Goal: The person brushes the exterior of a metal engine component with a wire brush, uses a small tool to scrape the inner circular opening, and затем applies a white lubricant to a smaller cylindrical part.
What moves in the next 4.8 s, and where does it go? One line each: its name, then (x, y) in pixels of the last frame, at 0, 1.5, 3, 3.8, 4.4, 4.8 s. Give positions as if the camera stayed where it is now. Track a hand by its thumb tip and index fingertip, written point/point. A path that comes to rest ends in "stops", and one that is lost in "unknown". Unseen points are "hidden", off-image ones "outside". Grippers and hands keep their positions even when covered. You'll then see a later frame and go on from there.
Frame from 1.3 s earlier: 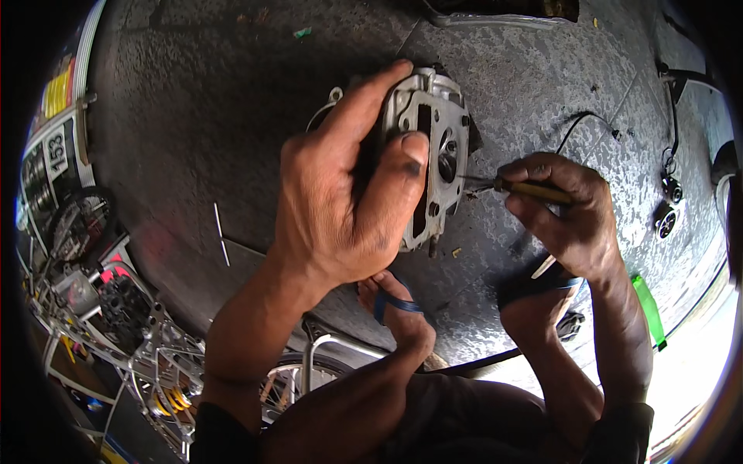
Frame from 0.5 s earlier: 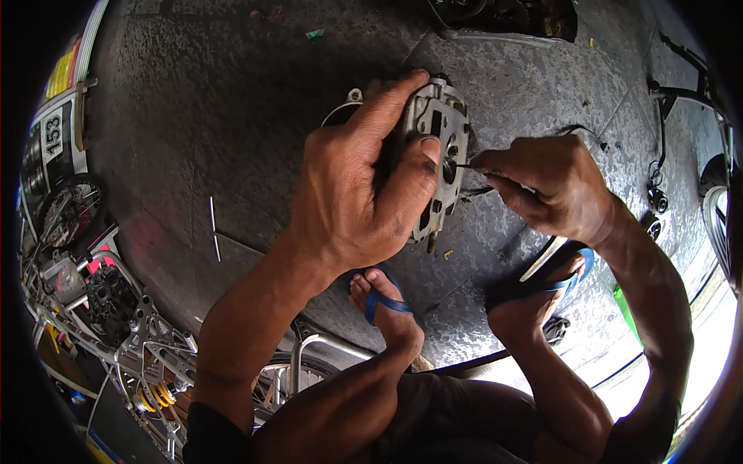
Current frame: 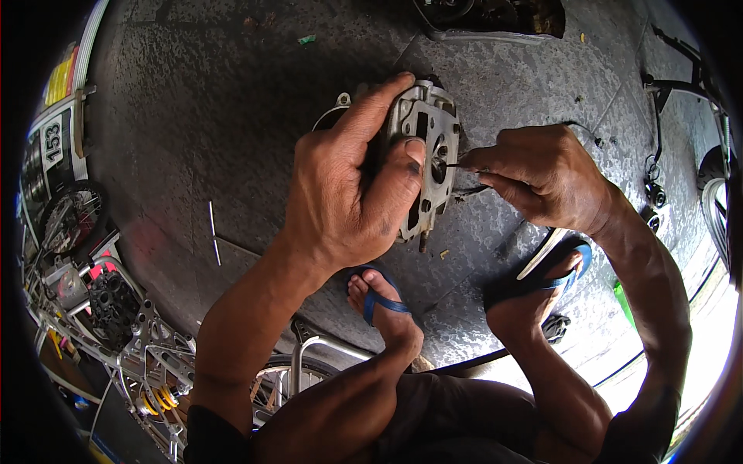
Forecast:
yellow and black screwdriver: (467, 166) (465, 161) (465, 169) (462, 164) (457, 159) (487, 182)

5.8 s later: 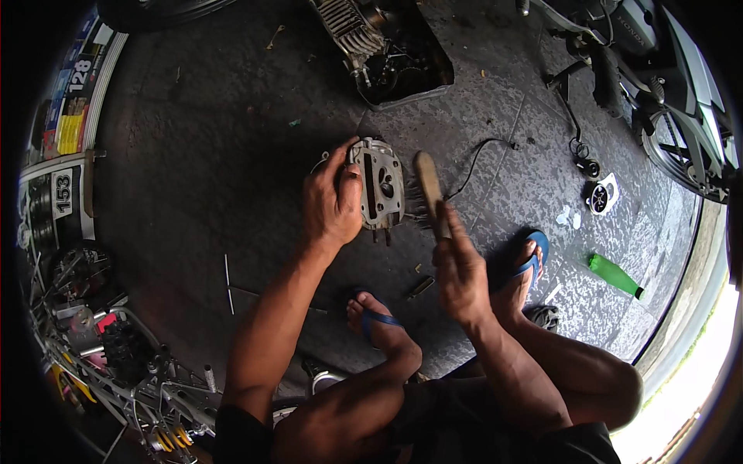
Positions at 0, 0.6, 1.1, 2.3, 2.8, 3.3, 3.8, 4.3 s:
wooden wire brush: (432, 197) (404, 179) (405, 195) (482, 155) (551, 179) (539, 157) stops
left hand: (355, 166)/(360, 142) (354, 169)/(361, 142) (344, 169)/(354, 143) (341, 169)/(350, 149) (329, 169)/(337, 147) (333, 163)/(302, 137) (401, 315)/(394, 306) (390, 314)/(391, 309)
right hand: (435, 239)/(448, 197) (412, 239)/(414, 198) (412, 228)/(413, 194) (508, 190)/(517, 159) (554, 218)/(566, 201) (542, 283)/(548, 282) (552, 260)/(546, 260) (461, 218)/(462, 207)

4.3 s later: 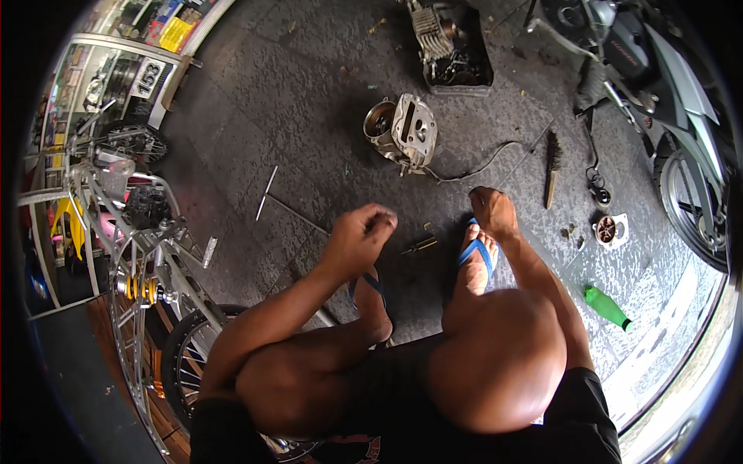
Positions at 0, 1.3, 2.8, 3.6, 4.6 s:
yellow and black screwdriver: (420, 245) (437, 157) stops
left hand: (389, 221)/(391, 223) (424, 162)/(393, 117) stops
right hand: (473, 197)/(476, 191) (433, 161)/(433, 155) stops

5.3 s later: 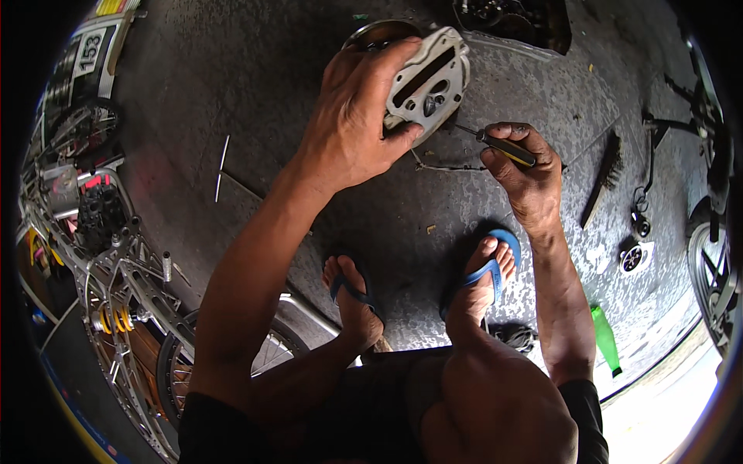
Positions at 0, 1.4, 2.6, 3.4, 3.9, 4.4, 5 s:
metal cylinder head: (418, 84) (404, 99) hidden hidden (406, 95) (409, 94) (404, 99)
yellow and black screwdriver: (499, 144) (463, 139) (448, 151) (453, 142) (451, 144) (460, 148) (455, 160)
left hand: (417, 124)/(414, 41) (441, 67)/(428, 41) unknown
right hand: (483, 154)/(488, 137) (434, 137)/(445, 124) (424, 146)/(435, 138) (425, 139)/(437, 130) (425, 142)/(435, 132) (432, 138)/(442, 130) (423, 152)/(434, 144)

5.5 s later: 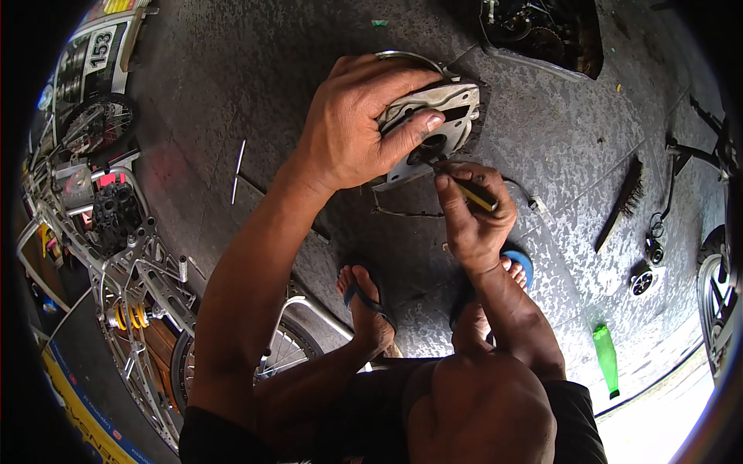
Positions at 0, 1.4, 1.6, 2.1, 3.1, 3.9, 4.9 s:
yellow and black screwdriver: (464, 188) (454, 194) (454, 193) (456, 192) (476, 180) (463, 189) (483, 176)
left hand: (438, 120)/(434, 77) (431, 122)/(427, 78) (431, 123)/(426, 79) (430, 125)/(425, 80) (450, 108)/(445, 71) stops
right hand: (438, 185)/(449, 179) (429, 189)/(439, 179) (431, 185)/(442, 177) (433, 184)/(443, 177) (447, 169)/(456, 165) (439, 175)/(449, 170) (454, 166)/(464, 160)

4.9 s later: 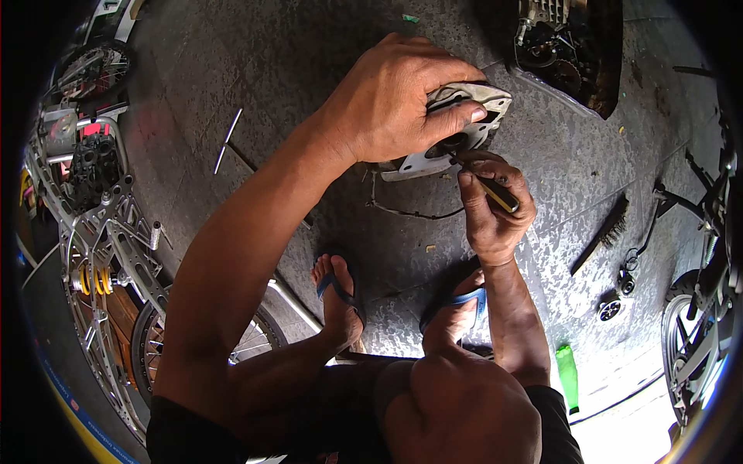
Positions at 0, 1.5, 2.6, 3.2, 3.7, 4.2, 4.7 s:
yellow and black screwdriver: (488, 187) (490, 174) (467, 195) (467, 197) (462, 197) (458, 196) (463, 200)
left hand: (475, 115)/(477, 79) (478, 113)/(476, 77) (467, 123)/(471, 82) (457, 132)/(459, 86) (456, 135)/(457, 87) (452, 136)/(456, 91) (463, 162)/(429, 92)
right hand: (461, 173)/(473, 168) (460, 168)/(474, 161) (445, 185)/(459, 182) (443, 185)/(455, 181) (436, 185)/(448, 180) (433, 184)/(446, 178) (442, 194)/(449, 189)

